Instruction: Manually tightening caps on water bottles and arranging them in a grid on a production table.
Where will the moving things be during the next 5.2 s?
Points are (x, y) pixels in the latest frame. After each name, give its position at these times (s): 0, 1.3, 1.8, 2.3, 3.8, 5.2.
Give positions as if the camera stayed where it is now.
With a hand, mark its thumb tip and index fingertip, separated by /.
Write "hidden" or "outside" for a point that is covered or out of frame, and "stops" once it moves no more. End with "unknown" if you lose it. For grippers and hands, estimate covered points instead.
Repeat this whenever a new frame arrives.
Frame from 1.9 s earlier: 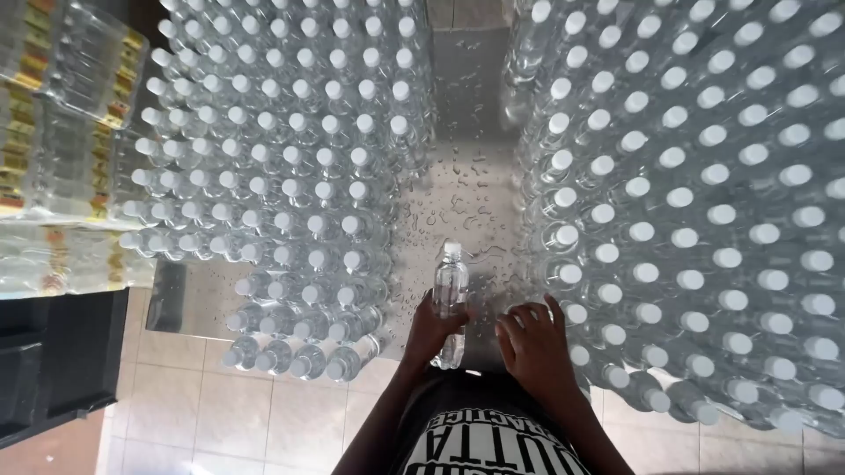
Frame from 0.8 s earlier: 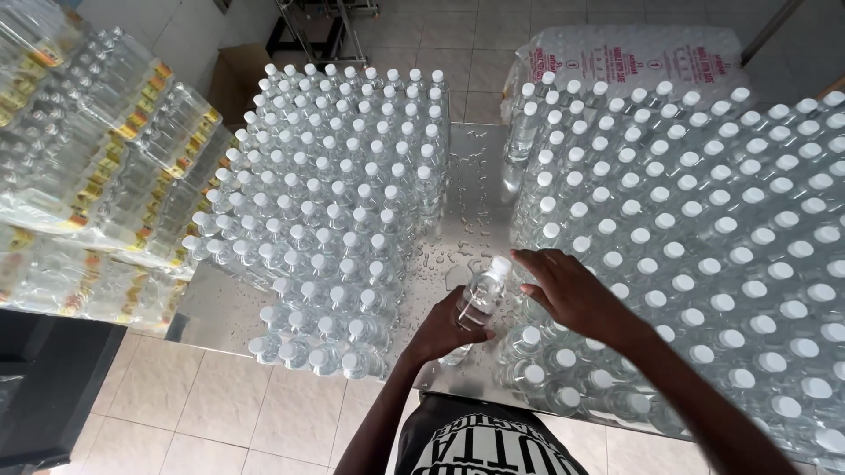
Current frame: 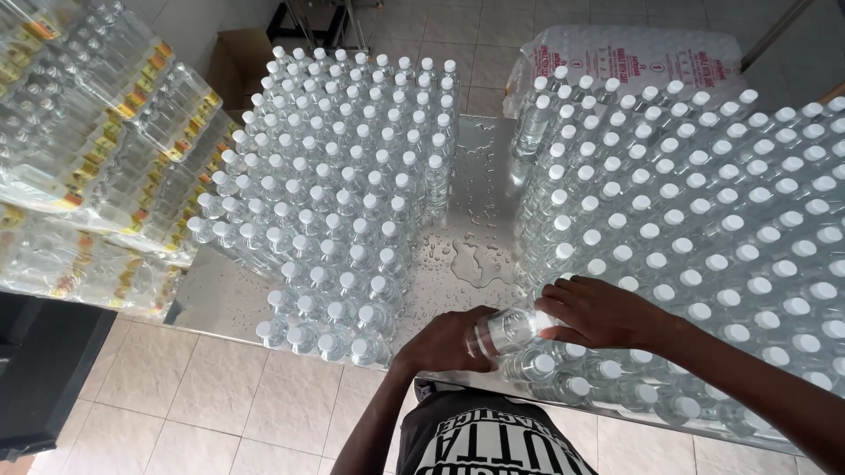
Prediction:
clear water bottle with white cap: (504, 332) (477, 306) (465, 263) (434, 213) (428, 202) (428, 202)
clear water bottle with white cap: (529, 133) (529, 133) (529, 133) (529, 133) (537, 138) (469, 307)
left hand: (493, 367)/(500, 313) (477, 331)/(469, 291) (470, 286)/(451, 243) (439, 338)/(417, 301) (434, 346)/(427, 328) (487, 320)/(474, 286)
right hand: (542, 335)/(546, 313) (504, 274)/(533, 285) (488, 235)/(485, 230) (432, 198)/(440, 190) (534, 108)/(550, 95) (478, 309)/(478, 297)

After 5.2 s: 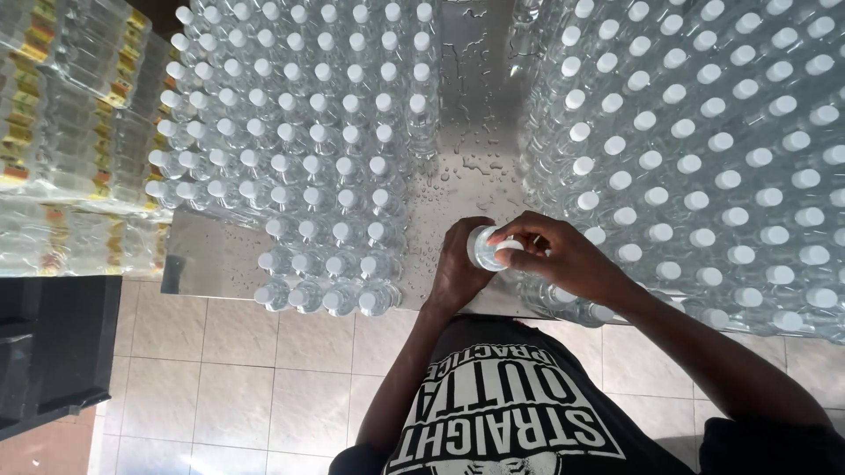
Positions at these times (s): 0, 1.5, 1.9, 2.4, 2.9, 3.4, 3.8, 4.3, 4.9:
clear water bottle with white cap: (486, 249) (453, 252) (461, 230) (470, 243) (472, 246) (469, 237) (470, 229) (484, 231) (488, 234)
left hand: (506, 258)/(488, 224) (470, 263)/(454, 237) (480, 254)/(461, 232) (492, 252)/(484, 246) (489, 254)/(477, 251) (483, 251)/(462, 227) (500, 244)/(470, 215) (504, 247)/(483, 217) (507, 252)/(486, 221)
right hand: (501, 259)/(497, 243) (471, 212)/(466, 227) (487, 188)/(477, 202) (478, 184)/(465, 190) (486, 192)/(473, 193) (500, 181)/(491, 179) (489, 196)/(476, 206) (495, 210)/(492, 212) (508, 212)/(502, 197)

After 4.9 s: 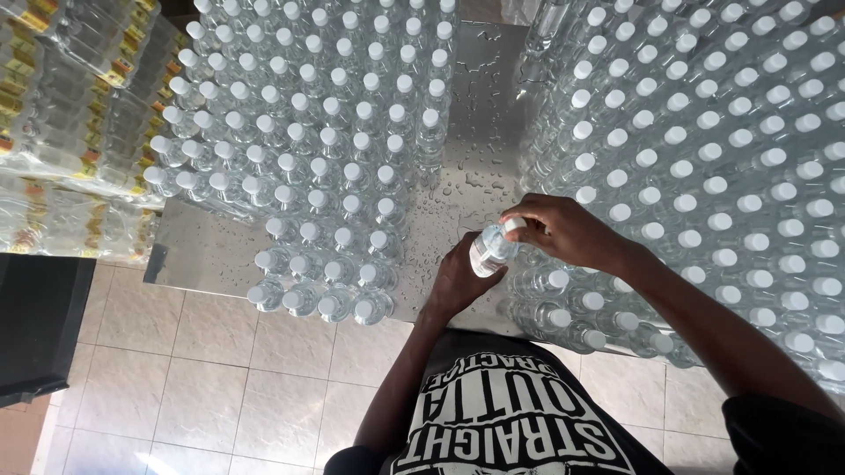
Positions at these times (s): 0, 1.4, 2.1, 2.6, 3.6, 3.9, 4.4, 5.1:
clear water bottle with white cap: (490, 251) (486, 291) (501, 252) (465, 244) (511, 266) (510, 283) (511, 345) (475, 251)
left hand: (503, 270)/(485, 238) (492, 321)/(511, 292) (506, 284)/(495, 240) (490, 252)/(480, 241) (513, 308)/(513, 263) (516, 324)/(530, 276) (502, 368)/(563, 372) (491, 279)/(482, 230)
right hand: (510, 232)/(505, 216) (526, 271)/(513, 264) (539, 209)/(527, 208) (562, 246)/(555, 221) (548, 247)/(550, 255) (553, 281)/(558, 257) (570, 354)/(579, 322) (518, 202)/(542, 236)

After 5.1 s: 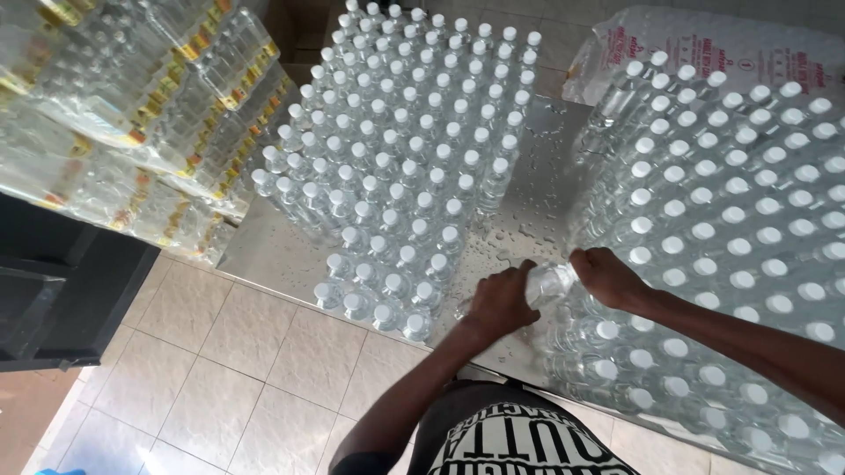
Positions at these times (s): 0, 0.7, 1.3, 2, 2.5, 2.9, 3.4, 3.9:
clear water bottle with white cap: (526, 290) (534, 270) (479, 217) (487, 214) stops
clear water bottle with white cap: (609, 102) (609, 102) (609, 102) (609, 102) (609, 102) (609, 102) (609, 102) (606, 127)
left hand: (539, 319)/(535, 271) (536, 285)/(539, 244) (509, 334)/(498, 291) (522, 346)/(518, 316) (511, 303)/(494, 282) (547, 343)/(547, 314) (520, 386)/(511, 360) (489, 387)/(482, 363)
right hand: (574, 250)/(594, 285) (568, 237)/(570, 246) (481, 200)/(491, 192) (516, 209)/(521, 189) (583, 280)/(597, 239) (657, 301)/(653, 288) (615, 114)/(631, 97) (598, 104)/(615, 79)

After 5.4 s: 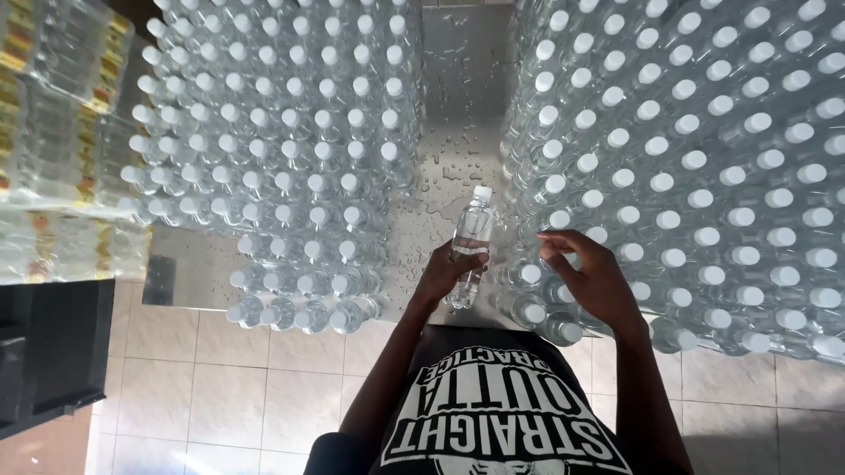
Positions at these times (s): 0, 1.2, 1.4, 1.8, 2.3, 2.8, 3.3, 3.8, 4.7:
clear water bottle with white cap: (469, 245) (482, 300) (486, 308) (482, 306) (497, 367) (482, 264) (452, 238) (397, 212) (389, 211)
left hand: (488, 262)/(481, 250) (477, 335)/(486, 294) (475, 338)/(495, 297) (482, 347)/(485, 306) (476, 394)/(511, 383) (494, 292)/(466, 259) (460, 255)/(435, 223) (458, 268)/(422, 237) (472, 298)/(463, 258)
right hand: (545, 256)/(539, 237) (530, 292)/(525, 261) (535, 294)/(544, 273) (529, 277)/(541, 277) (559, 376)/(561, 340) (506, 210)/(538, 231) (460, 194)/(475, 205) (395, 195)/(406, 182) (528, 281)/(538, 268)

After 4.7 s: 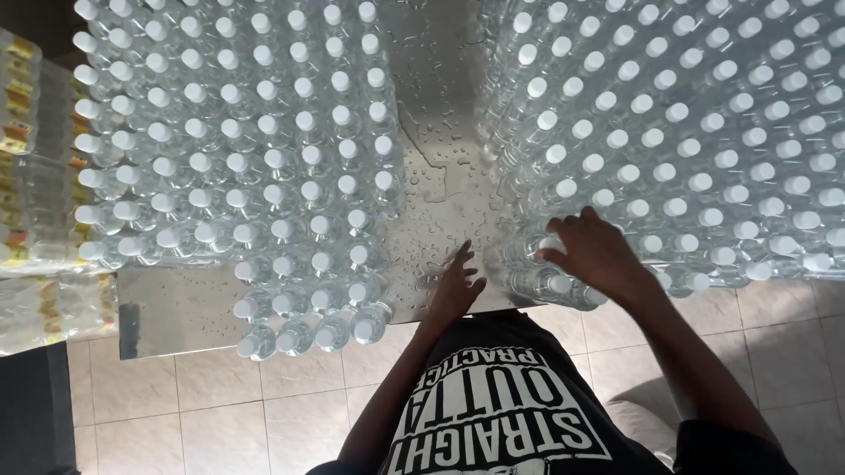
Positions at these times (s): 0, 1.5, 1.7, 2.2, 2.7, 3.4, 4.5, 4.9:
clear water bottle with white cap: (531, 248) (484, 241) (486, 241) (520, 266) (535, 256) (535, 268) (532, 297) (519, 327)
left hand: (483, 278)/(466, 240) (515, 242)/(493, 236) (514, 247)/(496, 235) (540, 308)/(528, 260) (539, 298)/(525, 241) (537, 306)/(526, 250) (536, 343)/(549, 298) (507, 362)/(528, 347)
right hand: (542, 251)/(548, 236) (585, 231)/(574, 219) (571, 229)/(560, 213) (571, 239)/(552, 220) (565, 216)/(606, 237) (576, 250)/(612, 248) (587, 300)/(578, 253) (571, 304)/(567, 283)

